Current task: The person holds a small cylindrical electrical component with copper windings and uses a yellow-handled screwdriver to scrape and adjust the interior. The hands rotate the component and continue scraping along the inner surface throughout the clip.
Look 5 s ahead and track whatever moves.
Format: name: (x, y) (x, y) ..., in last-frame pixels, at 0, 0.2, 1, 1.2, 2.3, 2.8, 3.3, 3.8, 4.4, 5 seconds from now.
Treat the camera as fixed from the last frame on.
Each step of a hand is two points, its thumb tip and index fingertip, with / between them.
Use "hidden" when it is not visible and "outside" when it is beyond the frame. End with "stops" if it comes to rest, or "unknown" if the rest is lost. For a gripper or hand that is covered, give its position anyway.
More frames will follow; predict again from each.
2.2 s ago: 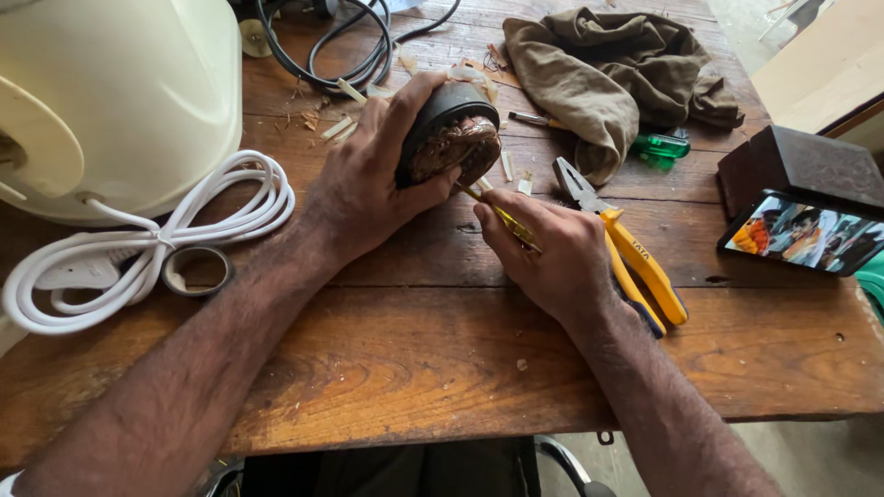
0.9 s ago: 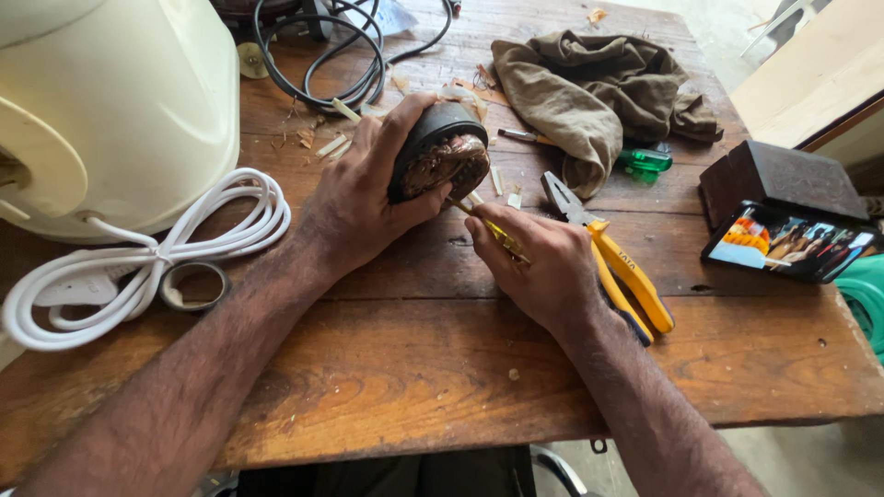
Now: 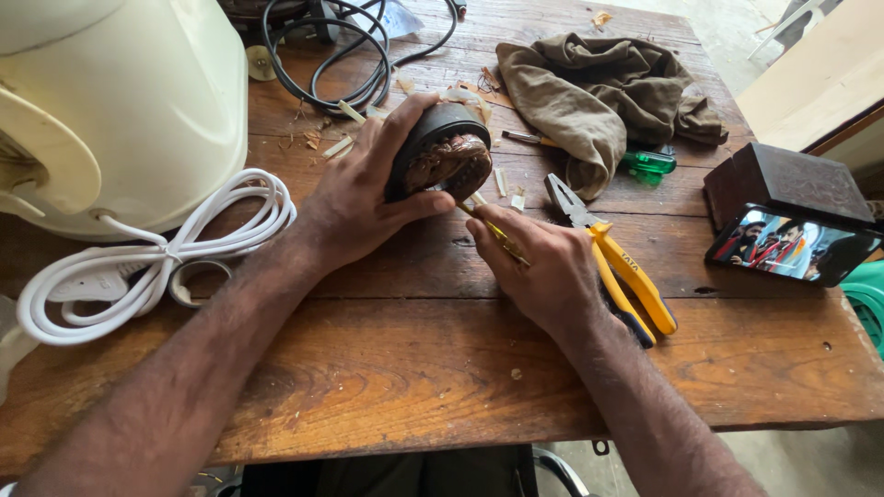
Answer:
black motor stator with copper windings: (443, 155) (446, 151) (499, 111) (514, 105) (521, 148) (547, 108) (528, 110) (522, 107) (529, 113) (516, 124)
yellow-handled screwdriver: (496, 232) (493, 227) (536, 203) (548, 211) (587, 229) (609, 203) (586, 207) (590, 206) (575, 216) (557, 220)
left hand: (452, 206)/(428, 99) (450, 214)/(431, 99) (508, 177)/(479, 43) (521, 172)/(491, 26) (516, 226)/(507, 67) (523, 200)/(534, 10) (526, 189)/(522, 19) (521, 187)/(514, 15) (527, 185)/(520, 26) (515, 204)/(507, 31)
right hand: (473, 233)/(479, 206) (474, 234)/(478, 203) (523, 222)/(527, 176) (530, 210)/(534, 173) (571, 226)/(577, 203) (584, 207)/(586, 180) (567, 220)/(568, 176) (568, 213)/(569, 175) (560, 237)/(563, 182) (544, 243)/(533, 207)

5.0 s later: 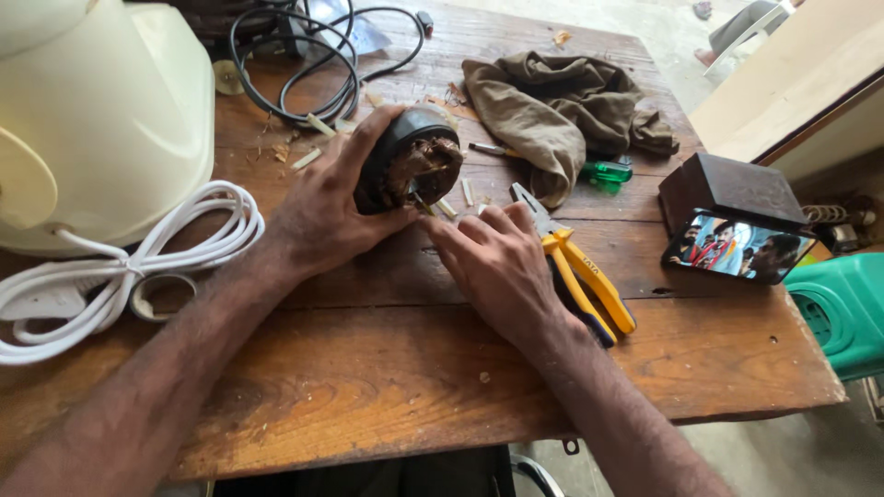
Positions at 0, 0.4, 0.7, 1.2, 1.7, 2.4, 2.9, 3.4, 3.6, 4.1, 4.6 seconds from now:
yellow-handled screwdriver: (442, 226) (446, 223) (448, 228) (442, 230) (455, 226) (450, 224) (460, 225) (454, 221) (455, 223) (451, 219) (447, 224)
left hand: (418, 216)/(397, 108) (410, 214)/(379, 104) (409, 214)/(383, 109) (404, 222)/(389, 115) (421, 214)/(404, 115) (423, 209)/(407, 114) (422, 212)/(408, 110) (426, 206)/(411, 109) (425, 208)/(408, 112) (427, 208)/(403, 109) (425, 213)/(401, 114)
right hand: (435, 242)/(425, 218) (440, 233)/(439, 192) (440, 231)/(433, 208) (428, 222)/(429, 216) (438, 222)/(447, 226) (441, 224)/(454, 229) (440, 216)/(438, 213) (445, 222)/(459, 230) (442, 217)/(455, 221) (439, 217)/(451, 225) (435, 219)/(444, 217)

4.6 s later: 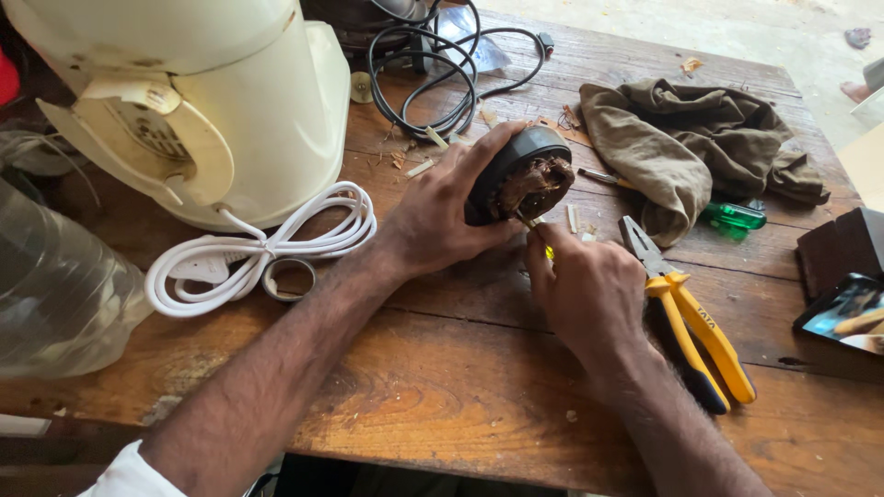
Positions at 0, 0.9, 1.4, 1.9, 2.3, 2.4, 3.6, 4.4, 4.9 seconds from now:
black motor stator with copper windings: (524, 175) (524, 175) (518, 172) (502, 190) (504, 191) (508, 193) (504, 190) (516, 180) (516, 178)
yellow-handled screwdriver: (546, 246) (553, 245) (549, 244) (624, 215) (621, 211) (619, 213) (634, 191) (571, 258) (562, 249)
left hand: (524, 231)/(516, 128) (534, 208)/(509, 129) (533, 200)/(506, 120) (507, 178)/(495, 146) (511, 198)/(489, 140) (515, 203)/(497, 141) (503, 254)/(498, 135) (514, 239)/(512, 119) (518, 235)/(511, 117)
right hand: (534, 238)/(542, 238) (536, 237)/(544, 240) (531, 237)/(540, 242) (615, 194)/(618, 205) (616, 201)/(640, 194) (609, 202)/(636, 197) (620, 187)/(641, 192) (560, 251)/(564, 239) (550, 252)/(548, 234)

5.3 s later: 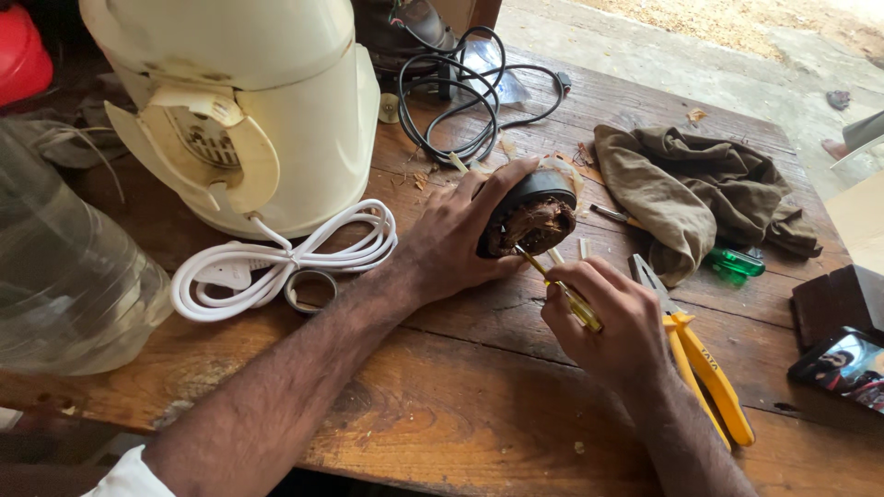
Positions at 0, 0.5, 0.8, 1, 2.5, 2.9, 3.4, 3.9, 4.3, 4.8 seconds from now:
yellow-handled screwdriver: (564, 290) (562, 290) (562, 289) (560, 288) (555, 287) (554, 289) (550, 285) (561, 287) (562, 285) (546, 290)
left hand: (526, 267)/(529, 162) (530, 263)/(536, 161) (528, 260)/(535, 161) (529, 259)/(534, 162) (527, 259)/(531, 162) (534, 231)/(527, 159) (532, 218)/(522, 153) (530, 231)/(526, 161) (531, 229)/(532, 157) (525, 223)/(523, 158)
right hand: (552, 294)/(552, 278) (548, 294)/(554, 291) (551, 302)/(558, 288) (550, 298)/(554, 282) (545, 296)/(545, 279) (543, 296)/(543, 279) (540, 294)/(541, 277) (551, 293)/(555, 282) (551, 288)/(554, 282) (533, 292)/(540, 284)

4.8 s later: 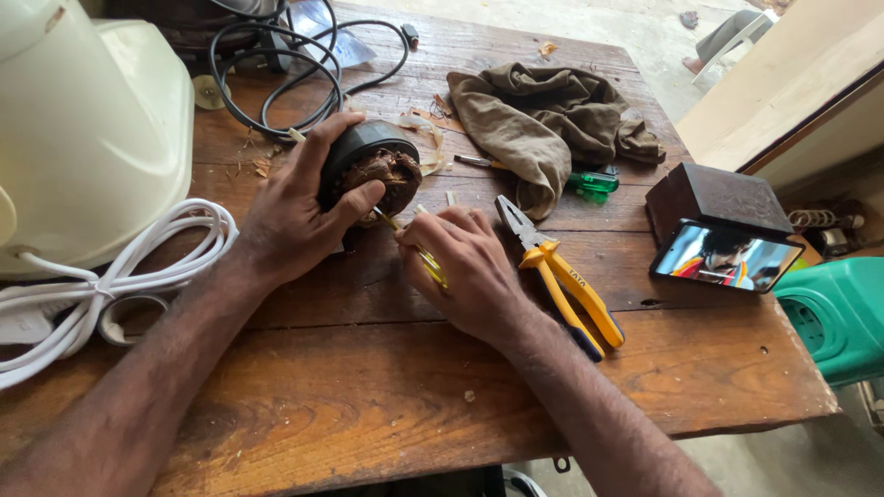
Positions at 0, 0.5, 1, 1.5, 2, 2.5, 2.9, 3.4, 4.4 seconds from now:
yellow-handled screwdriver: (417, 251) (413, 246) (434, 246) (446, 235) (447, 238) (448, 240) (447, 243) stops
left hand: (376, 187)/(357, 118) (375, 194)/(352, 122) (377, 199)/(351, 122) (376, 200)/(351, 126) (376, 202)/(351, 127) (376, 203)/(351, 128) (377, 206)/(352, 131) stops
right hand: (406, 256)/(410, 246) (404, 258)/(404, 243) (419, 246)/(421, 236) (433, 232)/(435, 220) (435, 232)/(436, 223) (436, 235)/(437, 226) (434, 240)/(434, 230) (434, 240)/(434, 231) (430, 244)/(429, 235)

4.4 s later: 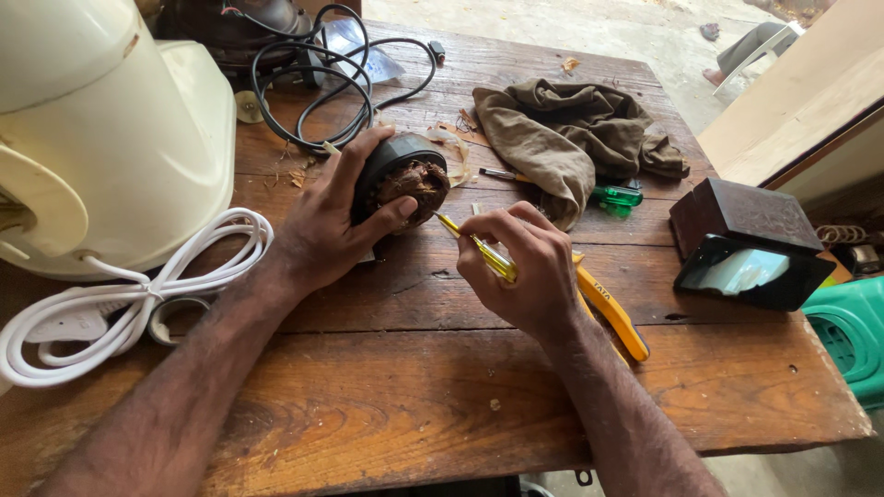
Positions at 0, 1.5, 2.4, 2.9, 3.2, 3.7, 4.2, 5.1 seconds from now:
yellow-handled screwdriver: (479, 247) (476, 247) (465, 246) (458, 248) (459, 248) (458, 248) (455, 248) (454, 256)
left hand: (412, 206)/(389, 131) (414, 231)/(389, 134) (417, 241)/(390, 139) (417, 244)/(389, 140) (418, 239)/(389, 140) (419, 236)/(395, 140) (417, 239)/(398, 143) (413, 243)/(394, 142)
right hand: (467, 243)/(466, 234) (464, 243)/(464, 235) (451, 249)/(456, 232) (444, 254)/(446, 239) (446, 253)/(447, 240) (445, 253)/(445, 239) (446, 258)/(444, 244) (440, 259)/(434, 245)

